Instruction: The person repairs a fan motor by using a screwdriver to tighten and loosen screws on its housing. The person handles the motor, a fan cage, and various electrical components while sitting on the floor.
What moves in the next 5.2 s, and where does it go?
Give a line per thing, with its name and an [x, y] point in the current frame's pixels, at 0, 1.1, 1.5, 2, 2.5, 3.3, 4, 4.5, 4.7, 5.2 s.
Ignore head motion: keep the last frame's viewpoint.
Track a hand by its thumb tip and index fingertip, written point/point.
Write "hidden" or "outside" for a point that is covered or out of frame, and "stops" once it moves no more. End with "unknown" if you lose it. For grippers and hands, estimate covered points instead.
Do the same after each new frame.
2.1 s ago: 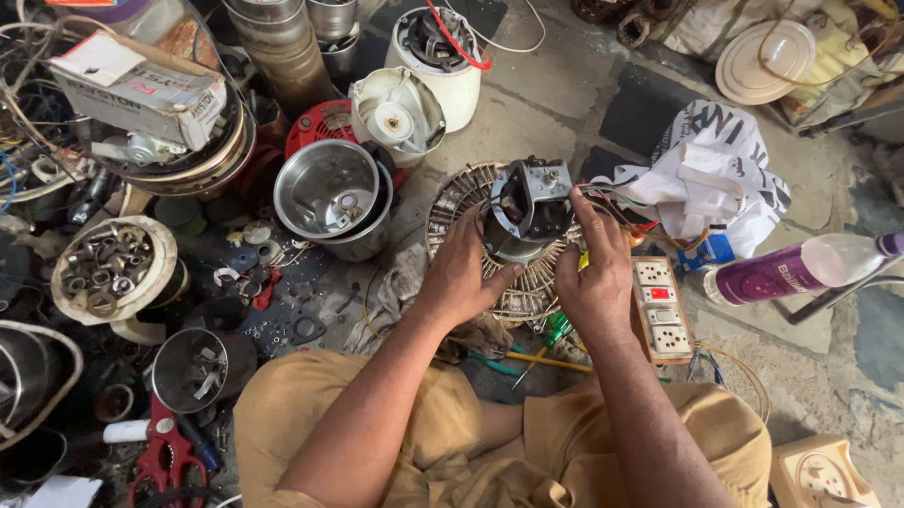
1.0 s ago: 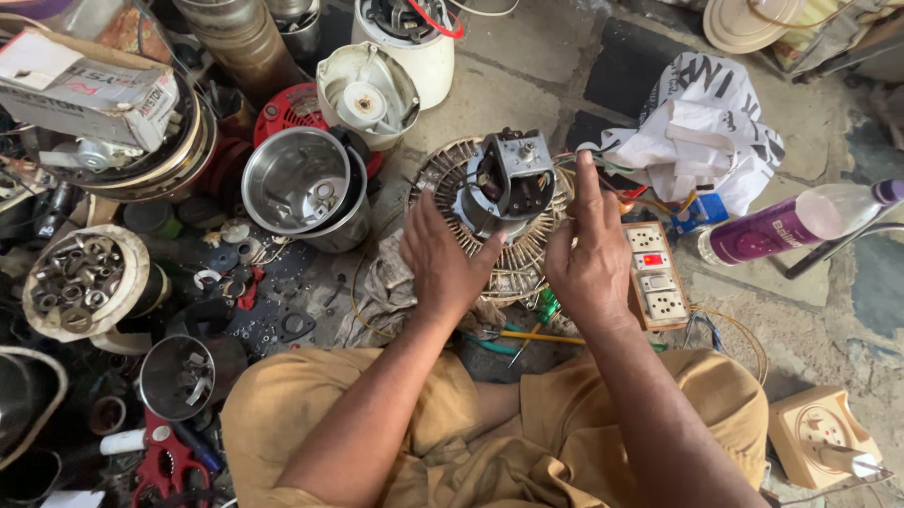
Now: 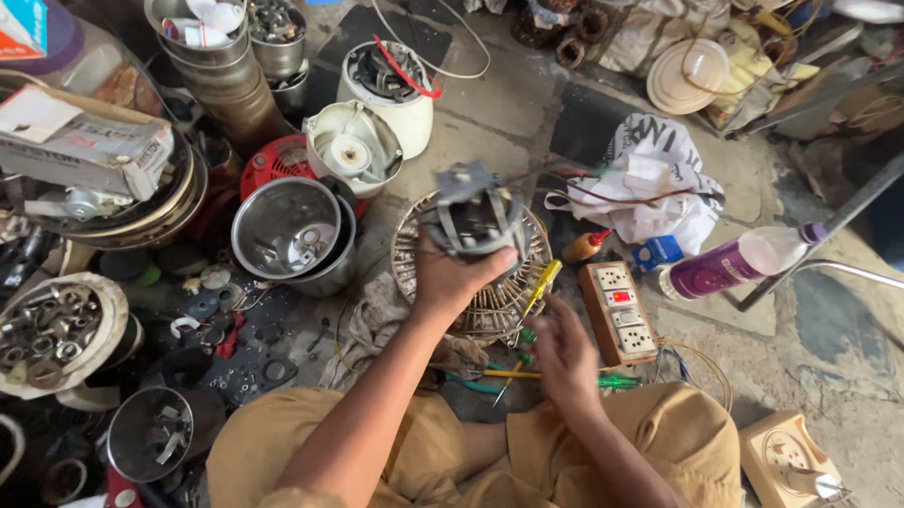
metal electric motor with wires: [473, 216] [464, 239] [466, 244] [479, 230] [482, 231] [487, 230] [482, 230] [473, 232] stops
large green-handled screwdriver: [517, 364] [517, 364] [517, 364] [517, 364] [517, 364] [537, 343] [482, 224] [460, 213] [461, 216] [453, 211]
left hand: [509, 251]/[476, 206] [448, 257]/[456, 227] [452, 259]/[455, 227] [511, 268]/[475, 221] [499, 275]/[459, 205] [410, 231]/[427, 209] [460, 265]/[460, 245] stops
right hand: [545, 324]/[543, 301] [536, 300]/[507, 321] [530, 300]/[510, 304] [640, 349]/[647, 327] [542, 377]/[537, 351] [538, 322]/[558, 314] [593, 132]/[558, 162] [569, 123]/[534, 161] [572, 123]/[527, 168] [570, 122]/[516, 176]

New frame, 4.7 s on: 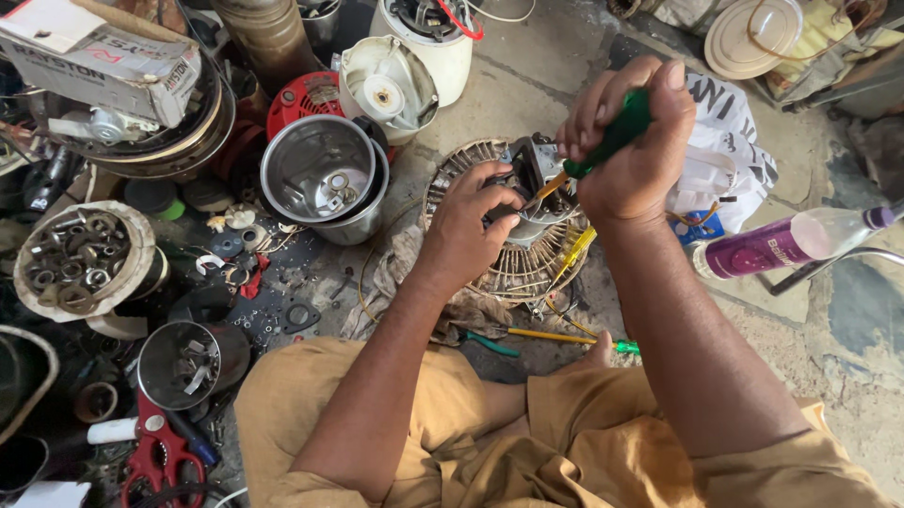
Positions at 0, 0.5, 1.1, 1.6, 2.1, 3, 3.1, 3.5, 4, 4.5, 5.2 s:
metal electric motor with wires: [531, 189] [530, 190] [524, 187] [525, 186] [524, 188] [525, 194] [523, 192] [531, 185] [543, 189] [537, 185] [518, 169]
large green-handled screwdriver: [576, 168] [574, 162] [583, 149] [600, 153] [584, 157] [568, 176] [568, 173] [566, 156] [571, 153] [629, 341] [516, 313]
left hand: [514, 223]/[513, 206] [517, 222]/[515, 205] [517, 219]/[507, 196] [529, 225]/[504, 160] [528, 227]/[504, 162] [530, 227]/[506, 163] [531, 227]/[505, 160] [529, 216]/[510, 200] [525, 231]/[514, 202] [547, 237]/[508, 156] [530, 207]/[520, 162]
right hand: [686, 68]/[615, 119] [687, 66]/[602, 128] [670, 48]/[600, 118] [656, 48]/[600, 132] [678, 46]/[621, 126] [648, 37]/[581, 104] [641, 52]/[579, 114] [649, 25]/[587, 75] [555, 87]/[593, 88] [654, 238]/[653, 247] [546, 243]/[543, 242]

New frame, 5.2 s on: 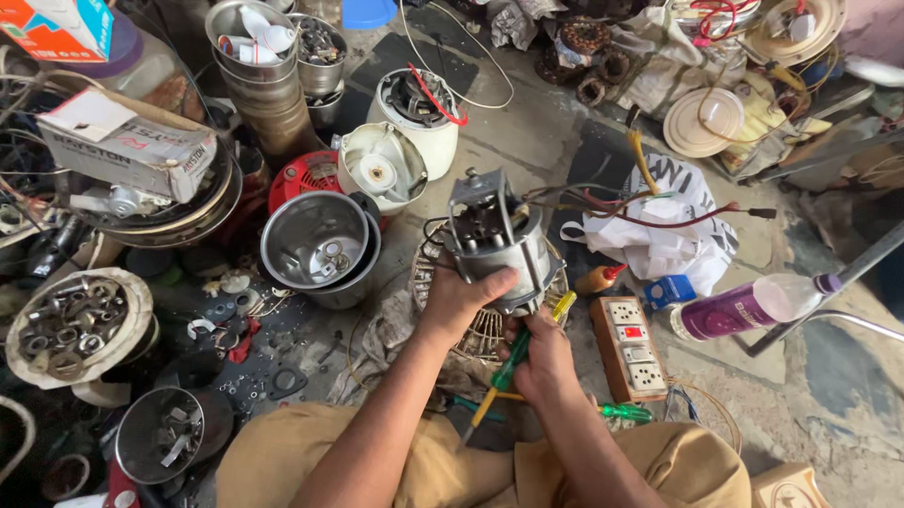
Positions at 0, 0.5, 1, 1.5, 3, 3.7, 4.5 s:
metal electric motor with wires: [500, 243] [504, 245] [496, 242] [519, 255] [511, 254] stops
large green-handled screwdriver: [501, 378] [503, 384] [600, 363] [622, 252] [605, 236] [606, 242] [598, 238]
left hand: [510, 278]/[501, 238] [513, 283]/[507, 242] [523, 283]/[494, 242] [535, 303]/[509, 236] [524, 303]/[508, 244] stops
right hand: [529, 309]/[527, 309] [539, 310]/[524, 324] [679, 287]/[648, 291] [734, 168]/[682, 179] [671, 170]/[631, 175] [671, 187]/[627, 201] [660, 180]/[622, 227]

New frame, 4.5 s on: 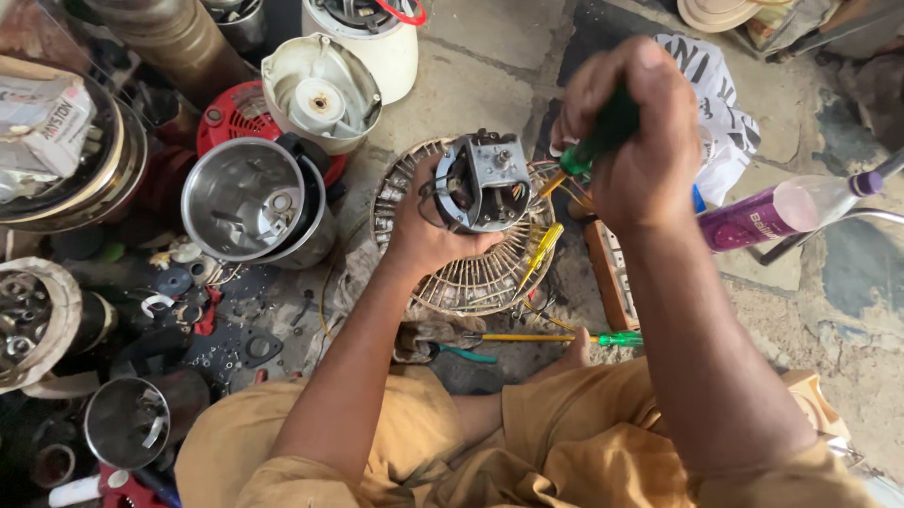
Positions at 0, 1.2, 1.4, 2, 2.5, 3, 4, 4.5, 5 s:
large green-handled screwdriver: [576, 159] [579, 163] [577, 175] [583, 161] [575, 158] [584, 165] [586, 103] [575, 107] [571, 99]
left hand: [501, 237]/[471, 161] [501, 241]/[478, 166] [500, 238]/[475, 165] [501, 235]/[471, 165] [499, 238]/[477, 166] [500, 235]/[481, 162] [475, 249]/[466, 160] stops
right hand: [660, 66]/[609, 140] [689, 78]/[619, 113] [667, 83]/[598, 161] [696, 37]/[612, 137] [674, 39]/[608, 117] [740, 29]/[620, 123] outside/[618, 35] outside/[606, 50] outside/[592, 52]

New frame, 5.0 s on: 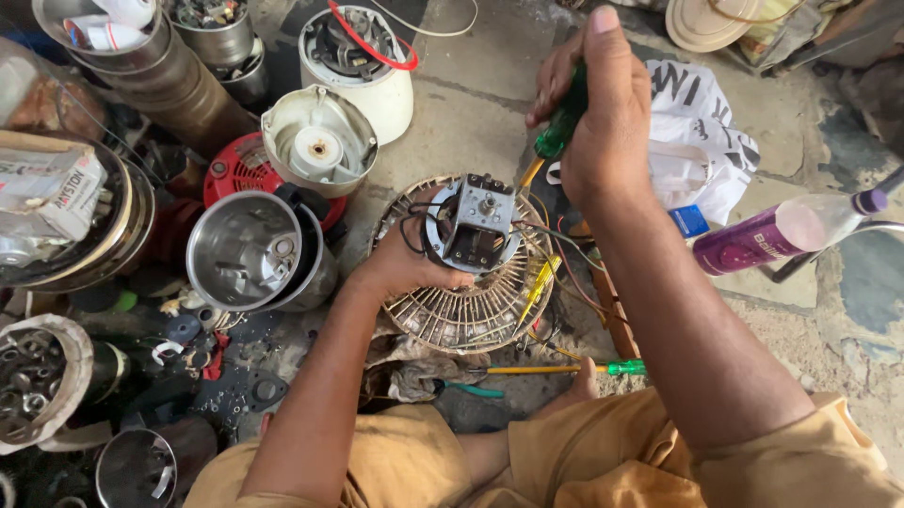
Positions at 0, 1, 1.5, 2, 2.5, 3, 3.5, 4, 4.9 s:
large green-handled screwdriver: [549, 143] [547, 147] [474, 128] [452, 133] [472, 140] [465, 157] [447, 151] [462, 145] [438, 155]
left hand: [470, 285]/[457, 187] [469, 286]/[458, 185] [468, 288]/[459, 192] [464, 288]/[462, 196] [470, 287]/[453, 187] [482, 283]/[439, 193] [478, 283]/[435, 184] stops
right hand: [617, 27]/[568, 97] [621, 14]/[567, 92] outside/[501, 56] [482, 31]/[477, 56] [534, 21]/[507, 75] [525, 50]/[508, 88] [491, 48]/[485, 85] [528, 40]/[508, 80] [478, 56]/[464, 98]

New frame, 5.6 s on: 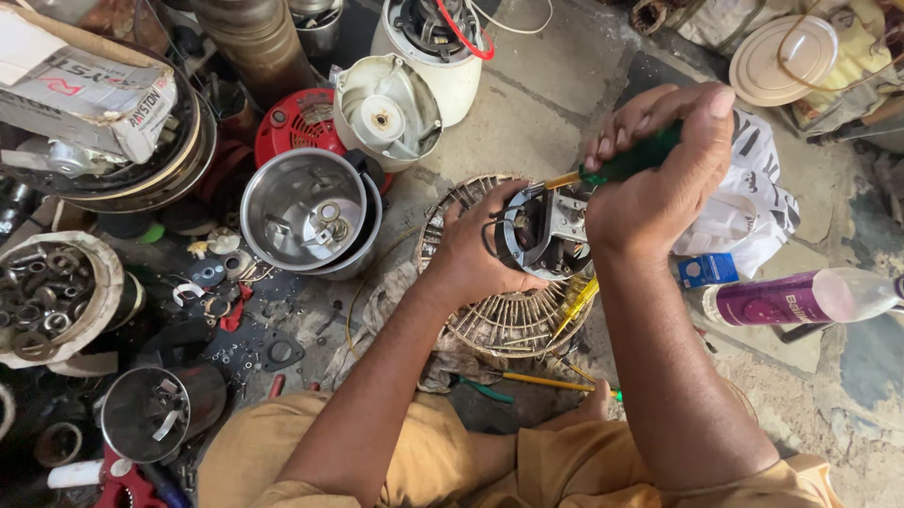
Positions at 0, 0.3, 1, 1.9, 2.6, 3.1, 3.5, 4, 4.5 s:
large green-handled screwdriver: [595, 172] [577, 157] [575, 153] [585, 159] [578, 157] [622, 150] [718, 254] [692, 256] [687, 252]
left hand: [544, 292]/[523, 185] [545, 290]/[522, 189] [540, 290]/[525, 191] [521, 295]/[510, 196] stops
right hand: [730, 107]/[656, 139] [701, 69]/[629, 113] [701, 50]/[617, 109] [589, 112]/[600, 82] [573, 130]/[598, 83] [644, 131]/[701, 55] [752, 236]/[841, 202] [699, 234]/[784, 185] [683, 227]/[769, 187]

